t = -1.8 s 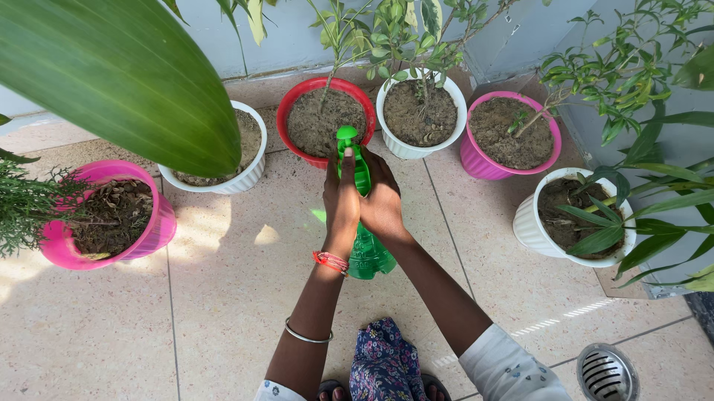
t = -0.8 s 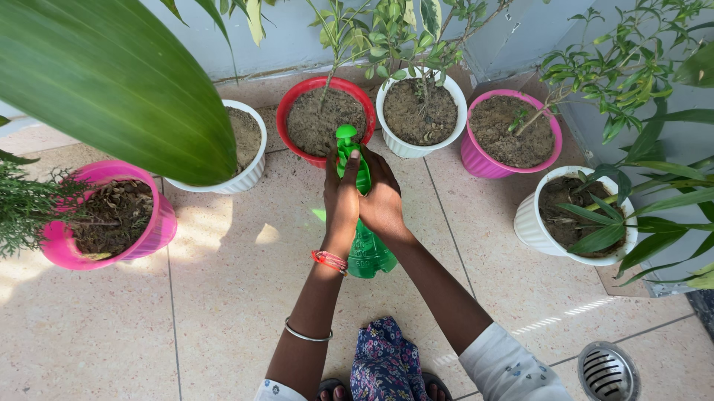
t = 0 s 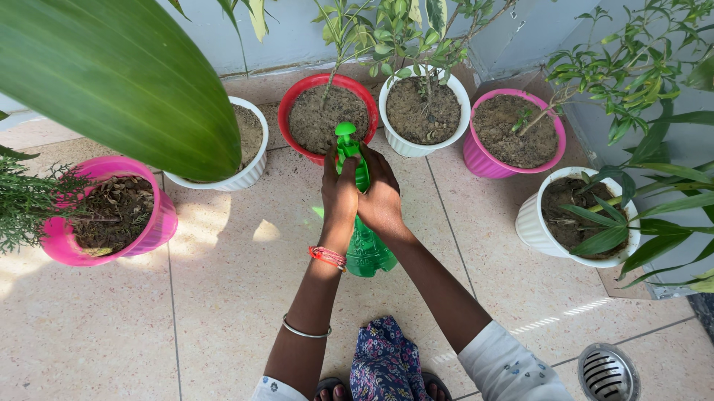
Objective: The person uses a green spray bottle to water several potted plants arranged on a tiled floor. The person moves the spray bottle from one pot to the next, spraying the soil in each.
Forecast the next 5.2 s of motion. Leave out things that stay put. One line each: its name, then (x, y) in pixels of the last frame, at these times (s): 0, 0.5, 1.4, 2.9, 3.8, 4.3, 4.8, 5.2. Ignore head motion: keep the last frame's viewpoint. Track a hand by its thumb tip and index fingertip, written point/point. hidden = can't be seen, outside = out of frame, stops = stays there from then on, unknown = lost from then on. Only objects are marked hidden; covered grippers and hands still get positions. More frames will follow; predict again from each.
green spray bottle: (360, 208) (362, 208) (361, 207) (360, 207) (361, 206) (364, 207) (312, 222) (283, 236)
left hand: (352, 157)/(337, 143) (356, 156)/(340, 143) (358, 182)/(335, 142) (360, 177)/(333, 137) (360, 180)/(331, 138) (364, 181)/(332, 141) (309, 206)/(264, 165) (275, 202)/(260, 182)
right hand: (339, 179)/(361, 141) (343, 177)/(360, 141) (344, 184)/(356, 153) (344, 185)/(355, 143) (345, 185)/(356, 154) (350, 185)/(361, 157) (293, 222)/(293, 169) (256, 222)/(256, 190)

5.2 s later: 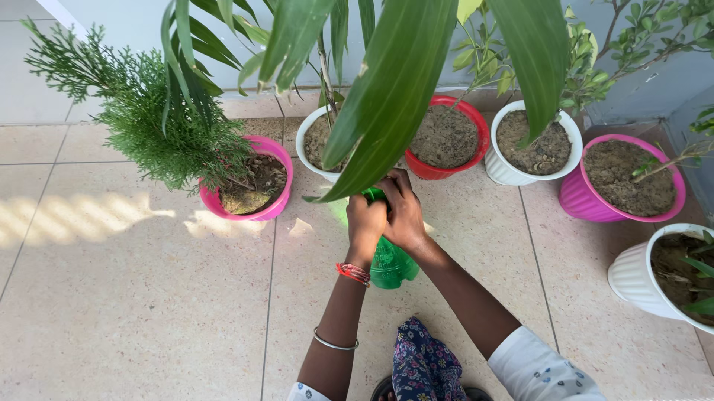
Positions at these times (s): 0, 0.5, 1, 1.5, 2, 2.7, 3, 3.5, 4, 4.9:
green spray bottle: (380, 226) (398, 221) (401, 222) (397, 222) stops
left hand: (379, 195)/(370, 176) (392, 198)/(359, 163) (392, 195)/(376, 166) (397, 190)/(363, 158) (390, 191)/(366, 154) stops
right hand: (364, 207)/(372, 180) (386, 198)/(391, 170) (388, 196)/(392, 167) (387, 192)/(395, 160) (385, 190)/(389, 156) (385, 191)/(389, 160) (384, 190)/(391, 166) (384, 189)/(391, 171) (383, 190)/(390, 170) (383, 193)/(388, 166)

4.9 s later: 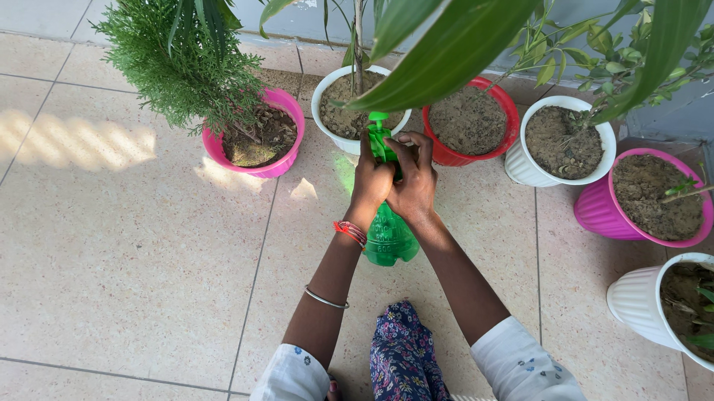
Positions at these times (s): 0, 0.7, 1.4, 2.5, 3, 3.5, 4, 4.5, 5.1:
green spray bottle: (385, 199) (385, 200) (389, 199) (406, 199) (401, 192) (390, 198) (341, 205) (297, 210) (300, 208)
left hand: (389, 164)/(366, 123) (386, 169)/(362, 130) (394, 166)/(367, 125) (426, 199)/(401, 149) (410, 188)/(377, 154) (407, 198)/(364, 155) (358, 202)/(309, 163) (311, 204)/(262, 175) (314, 204)/(266, 174)
right hand: (378, 167)/(388, 138) (379, 165)/(388, 144) (375, 167)/(391, 138) (416, 149)/(410, 146) (423, 146)/(417, 144) (404, 159)/(391, 145) (342, 160)/(332, 149) (287, 176)/(280, 159) (292, 163)/(288, 157)

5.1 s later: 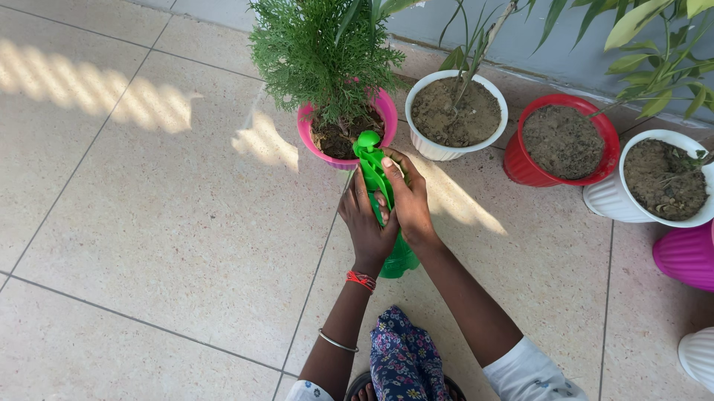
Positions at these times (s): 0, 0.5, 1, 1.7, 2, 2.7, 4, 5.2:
green spray bottle: (384, 208) (387, 206) (386, 206) (389, 205) (387, 206) (386, 207) (471, 208) (476, 198)
left hand: (397, 207)/(356, 170) (396, 205)/(359, 166) (395, 201)/(359, 163) (401, 206)/(362, 163) (400, 204)/(363, 163) (398, 204)/(361, 164) (486, 224)/(466, 164) (486, 203)/(471, 156)
right hand: (387, 164)/(379, 156) (391, 161)/(380, 153) (390, 162)/(383, 151) (393, 165)/(385, 146) (392, 160)/(385, 150) (391, 165)/(384, 149) (502, 176)/(499, 159) (497, 163)/(491, 160)

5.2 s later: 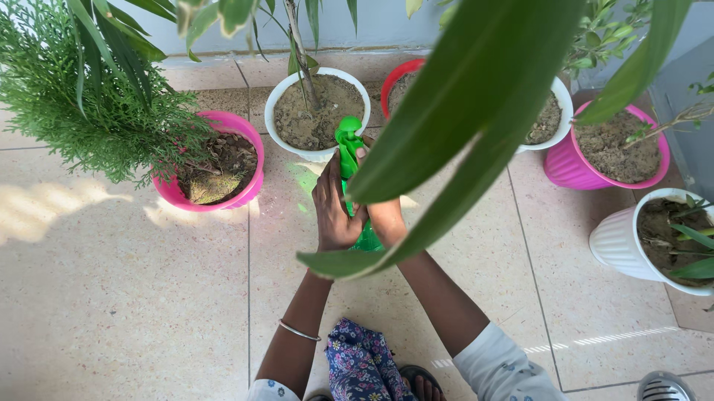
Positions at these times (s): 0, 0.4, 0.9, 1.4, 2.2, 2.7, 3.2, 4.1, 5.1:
green spray bottle: (357, 194) (354, 200) (356, 204) (357, 205) (352, 206) (348, 208) (286, 239) (285, 237) (288, 232)
left hand: (366, 196)/(335, 156) (369, 204)/(331, 159) (369, 202)/(330, 160) (369, 203)/(331, 160) (365, 205)/(322, 162) (360, 208)/(315, 169) (294, 231)/(241, 212) (300, 225)/(238, 212) (309, 231)/(243, 207)
right hand: (360, 154)/(360, 151) (364, 164)/(357, 141) (365, 169)/(358, 143) (364, 163)/(359, 143) (352, 163)/(347, 146) (344, 165)/(337, 149) (266, 208)/(256, 190) (268, 205)/(251, 184) (273, 198)/(256, 180)

